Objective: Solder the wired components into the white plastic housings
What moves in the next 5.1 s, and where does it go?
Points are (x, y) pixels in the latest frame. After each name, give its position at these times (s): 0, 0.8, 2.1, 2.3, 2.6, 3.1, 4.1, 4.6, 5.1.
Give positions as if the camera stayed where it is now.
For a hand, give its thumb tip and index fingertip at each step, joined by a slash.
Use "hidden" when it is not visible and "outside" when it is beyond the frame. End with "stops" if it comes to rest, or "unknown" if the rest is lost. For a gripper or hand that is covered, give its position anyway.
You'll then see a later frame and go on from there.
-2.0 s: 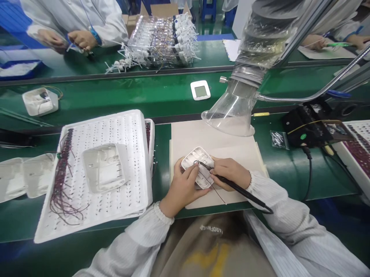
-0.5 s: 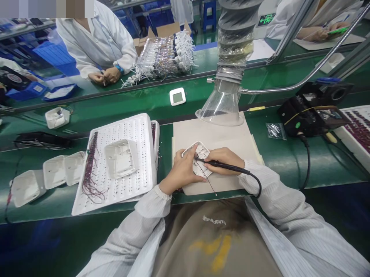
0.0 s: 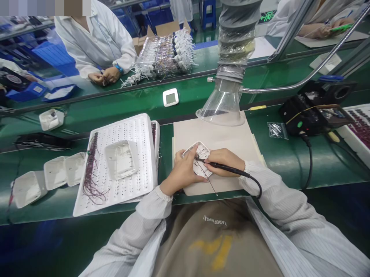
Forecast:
black soldering iron: (224, 167) (224, 166) (260, 153) (258, 152) (254, 154) (252, 155) hidden hidden (245, 155)
white plastic housing: (199, 159) (200, 159) (194, 161) (175, 126) (171, 94) (108, 82) stops
white plastic housing: (121, 159) (121, 159) (121, 159) (121, 159) (121, 161) (120, 162) (195, 155) stops
small round component with wires: (197, 158) (197, 157) (190, 165) hidden hidden hidden hidden hidden hidden
small round component with wires: hidden hidden hidden hidden hidden hidden hidden (89, 145) (132, 148)
left hand: (207, 182)/(197, 143) (206, 180)/(196, 146) (186, 173)/(189, 165) (173, 132)/(172, 125) (177, 96)/(174, 89) (107, 155)/(108, 147) (122, 143)/(122, 134) (90, 151)/(89, 146) unknown
right hand: (206, 165)/(210, 168) (205, 163)/(211, 168) (244, 148)/(245, 147) (246, 148)/(247, 147) (243, 149)/(243, 150) (239, 152)/(239, 151) unknown

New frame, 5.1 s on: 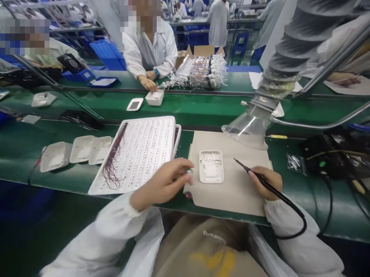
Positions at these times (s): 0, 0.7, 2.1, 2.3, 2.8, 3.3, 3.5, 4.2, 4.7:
black soldering iron: (263, 181) (266, 188) (246, 180) (244, 180) (240, 183) (239, 185) (239, 186) (238, 189) (247, 175)
small round component with wires: (155, 145) (210, 164) (212, 164) stops
right hand: (250, 173)/(251, 173) (253, 182)/(253, 183) (232, 175)/(233, 177) (230, 174)/(231, 178) (228, 175)/(231, 182) (227, 176)/(231, 183) (226, 176)/(231, 183) (225, 176)/(229, 183) (233, 170)/(238, 175)

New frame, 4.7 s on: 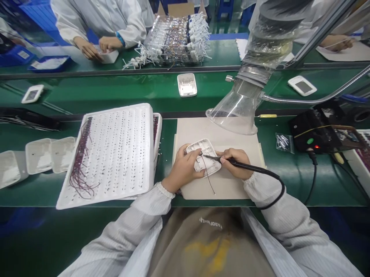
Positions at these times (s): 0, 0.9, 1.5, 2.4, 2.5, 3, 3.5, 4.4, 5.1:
black soldering iron: (236, 163) (229, 169) (228, 170) (229, 170) (230, 170) (230, 167) (255, 162) (245, 159) (245, 159)
white plastic housing: (204, 158) (203, 155) (203, 156) (204, 156) (204, 156) (202, 153) (203, 159) (105, 56) (105, 56)
white plastic housing: (187, 85) (187, 85) (187, 85) (187, 85) (187, 85) (187, 85) (187, 85) (130, 70) (179, 145)
small round component with wires: (201, 154) (199, 153) (199, 153) (200, 154) (200, 154) (200, 154) (200, 163) hidden hidden
left hand: (203, 169)/(202, 150) (206, 169)/(202, 142) (206, 169)/(202, 142) (206, 168)/(198, 139) (206, 168)/(198, 139) (206, 168)/(197, 139) (194, 176)/(202, 164) (149, 68)/(144, 63) (177, 154)/(181, 123)
right hand: (221, 159)/(226, 164) (210, 164)/(211, 167) (211, 164)/(213, 168) (211, 163)/(216, 169) (211, 163)/(216, 169) (213, 163)/(216, 166) (240, 156)/(241, 154) (237, 153)/(234, 150) (234, 153)/(232, 145)

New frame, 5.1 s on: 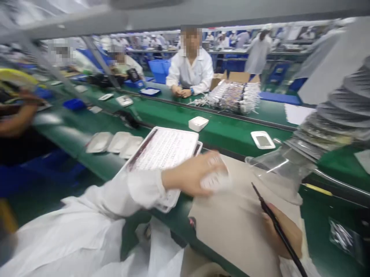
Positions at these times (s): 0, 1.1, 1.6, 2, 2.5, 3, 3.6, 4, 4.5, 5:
black soldering iron: (277, 228) hidden hidden hidden (267, 223) (268, 227) (273, 248) (274, 253) (284, 259) (262, 249)
white plastic housing: (215, 180) (216, 208) (216, 208) (216, 208) (216, 208) (216, 208) (217, 209) (219, 203) (217, 220) (219, 218)
small round component with wires: hidden hidden (157, 131) (157, 131) (155, 130) (165, 135) (220, 204) (220, 197) (216, 211) (216, 210)
left hand: (209, 187)/(222, 162) (140, 129)/(142, 127) (153, 129)/(155, 124) (155, 132)/(161, 129) (157, 130)/(160, 122) (167, 141)/(163, 130) (218, 205)/(224, 206) (219, 196)/(223, 199) (212, 247)/(223, 218) (220, 254)/(220, 220)

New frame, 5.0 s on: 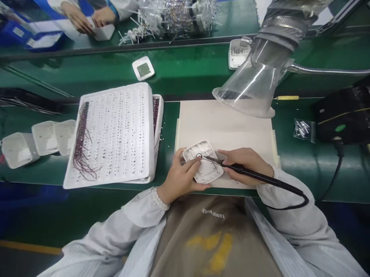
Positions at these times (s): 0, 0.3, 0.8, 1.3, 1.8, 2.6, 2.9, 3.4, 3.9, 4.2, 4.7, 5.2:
black soldering iron: (243, 170) (236, 171) (234, 173) (232, 176) (233, 178) (232, 179) (233, 175) (244, 164) (231, 173) stops
white plastic housing: (203, 162) (204, 161) (204, 159) (204, 159) (204, 158) (204, 159) (204, 157) (206, 154) (203, 152) stops
left hand: (210, 187)/(203, 163) (211, 183)/(203, 164) (210, 182)/(204, 163) (211, 181)/(204, 163) (213, 180)/(206, 160) (214, 180)/(205, 153) (211, 177)/(205, 154) (209, 182)/(201, 148) (209, 180)/(202, 138) stops
right hand: (224, 168)/(226, 171) (220, 167)/(223, 173) (218, 167)/(222, 174) (216, 166)/(222, 175) (215, 168)/(221, 176) (215, 169)/(221, 176) (216, 166)/(221, 173) (224, 162)/(229, 165) (210, 168)/(213, 170) (211, 166)/(215, 170) (211, 166)/(218, 171) (212, 166)/(218, 170)

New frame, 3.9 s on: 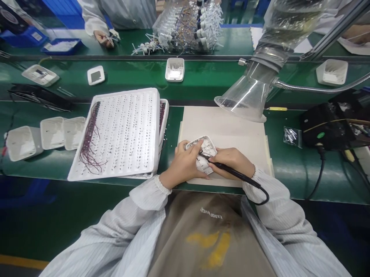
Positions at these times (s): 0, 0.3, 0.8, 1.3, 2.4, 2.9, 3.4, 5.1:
black soldering iron: (229, 169) (229, 171) (231, 170) (231, 170) (273, 158) (265, 157) (241, 150) (242, 139)
white plastic housing: (202, 155) (202, 155) (200, 154) (200, 154) (201, 154) (175, 79) (153, 80) (153, 80)
white plastic housing: (175, 69) (175, 69) (175, 69) (175, 69) (175, 69) (175, 69) (125, 41) (213, 145)
small round component with wires: (200, 151) (200, 151) (201, 150) (201, 151) (190, 154) hidden hidden hidden
left hand: (207, 179)/(203, 139) (208, 179)/(203, 140) (207, 179)/(203, 140) (207, 179)/(203, 140) (188, 165)/(194, 158) (177, 64)/(172, 59) (147, 64)/(131, 56) (93, 101)/(103, 96)
right hand: (210, 165)/(213, 167) (211, 163)/(214, 168) (211, 163)/(217, 168) (212, 163)/(217, 168) (261, 152)/(263, 149) (255, 151)/(255, 150) (235, 149)/(233, 143) (236, 147)/(238, 138)

